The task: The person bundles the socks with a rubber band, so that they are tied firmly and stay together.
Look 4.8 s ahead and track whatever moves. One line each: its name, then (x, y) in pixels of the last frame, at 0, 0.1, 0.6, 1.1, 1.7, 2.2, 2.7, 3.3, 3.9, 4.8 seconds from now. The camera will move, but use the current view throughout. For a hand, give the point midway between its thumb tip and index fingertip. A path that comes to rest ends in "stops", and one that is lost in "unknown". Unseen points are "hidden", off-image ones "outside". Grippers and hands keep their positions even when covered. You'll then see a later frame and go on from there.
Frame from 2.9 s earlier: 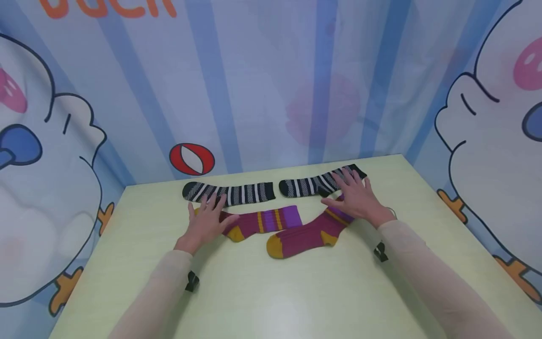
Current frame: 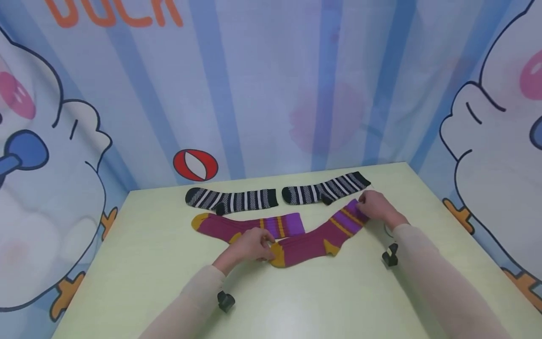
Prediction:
magenta sock with purple cuff and yellow toe: (323, 239) (323, 240) (322, 241) (323, 241) (322, 241) (322, 241) (322, 241) (310, 247) (289, 255) (279, 264)
left hand: (274, 245) (274, 245) (276, 243) (275, 243) (276, 239) (276, 239) (274, 236) (258, 240) (234, 248) (228, 254)
right hand: (351, 200) (352, 200) (352, 200) (353, 201) (354, 203) (356, 206) (359, 206) (355, 213) (341, 225) (329, 242)

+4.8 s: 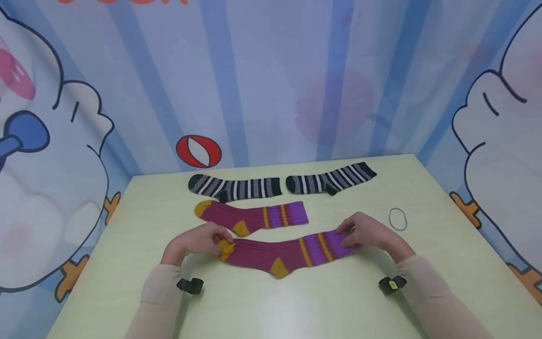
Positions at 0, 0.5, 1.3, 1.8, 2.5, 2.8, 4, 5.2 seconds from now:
left hand: (231, 242) (228, 245) (228, 245) (228, 245) (228, 245) (230, 241) (207, 199) (208, 204)
right hand: (332, 234) (332, 236) (333, 237) (334, 238) (333, 236) (333, 229) (298, 205) (296, 210)

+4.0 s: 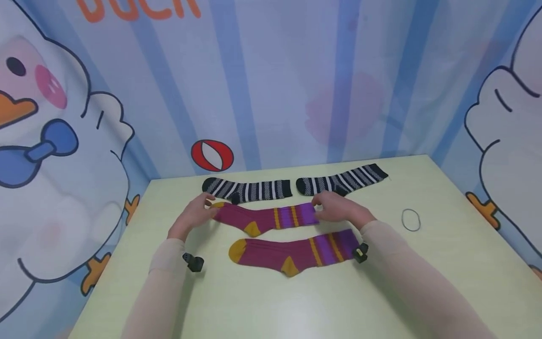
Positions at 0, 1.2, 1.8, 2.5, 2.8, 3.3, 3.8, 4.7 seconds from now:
magenta sock with purple cuff and yellow toe: (257, 218) (258, 219) (258, 219) (259, 219) (258, 219) (259, 218) (260, 218) (278, 220)
left hand: (220, 201) (221, 205) (222, 206) (222, 205) (222, 205) (221, 204) (222, 202) (237, 204)
right hand: (309, 206) (307, 211) (304, 206) (305, 207) (305, 207) (305, 206) (308, 204) (327, 201)

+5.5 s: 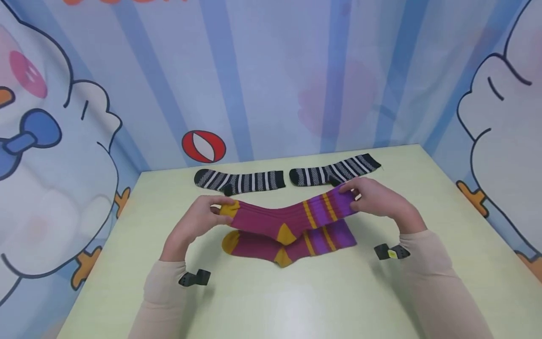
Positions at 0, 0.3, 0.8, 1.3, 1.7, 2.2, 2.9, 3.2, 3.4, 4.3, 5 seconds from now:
magenta sock with purple cuff and yellow toe: (285, 221) (287, 235) (286, 241) stops
left hand: (237, 208) (239, 215) (239, 219) (239, 220) (239, 223) (238, 230) (237, 232) (236, 233) (236, 233) (234, 236) (234, 239)
right hand: (338, 197) (341, 208) (339, 216) (337, 218) (337, 220) (336, 223) stops

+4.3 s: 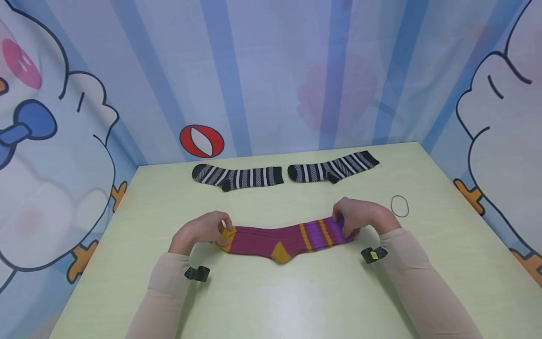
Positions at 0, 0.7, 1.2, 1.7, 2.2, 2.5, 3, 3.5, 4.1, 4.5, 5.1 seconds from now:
left hand: (232, 232) (232, 235) (232, 235) (231, 235) (231, 235) (230, 236) (229, 236) (229, 235) (240, 217) (253, 202) (277, 183)
right hand: (334, 225) (335, 223) (330, 213) (331, 212) (332, 211) (331, 211) (331, 211) (332, 209) (336, 202) (341, 191) (355, 172)

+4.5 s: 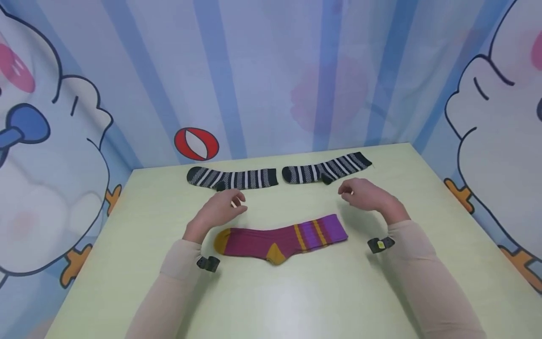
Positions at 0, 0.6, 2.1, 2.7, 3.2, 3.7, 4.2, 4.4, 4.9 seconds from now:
left hand: (247, 203) (272, 184) (289, 172) (291, 172) (293, 176) (295, 174) (292, 173) stops
right hand: (334, 192) (348, 172) (355, 166) (358, 162) (358, 163) (362, 162) (361, 161) (358, 159) (355, 156)

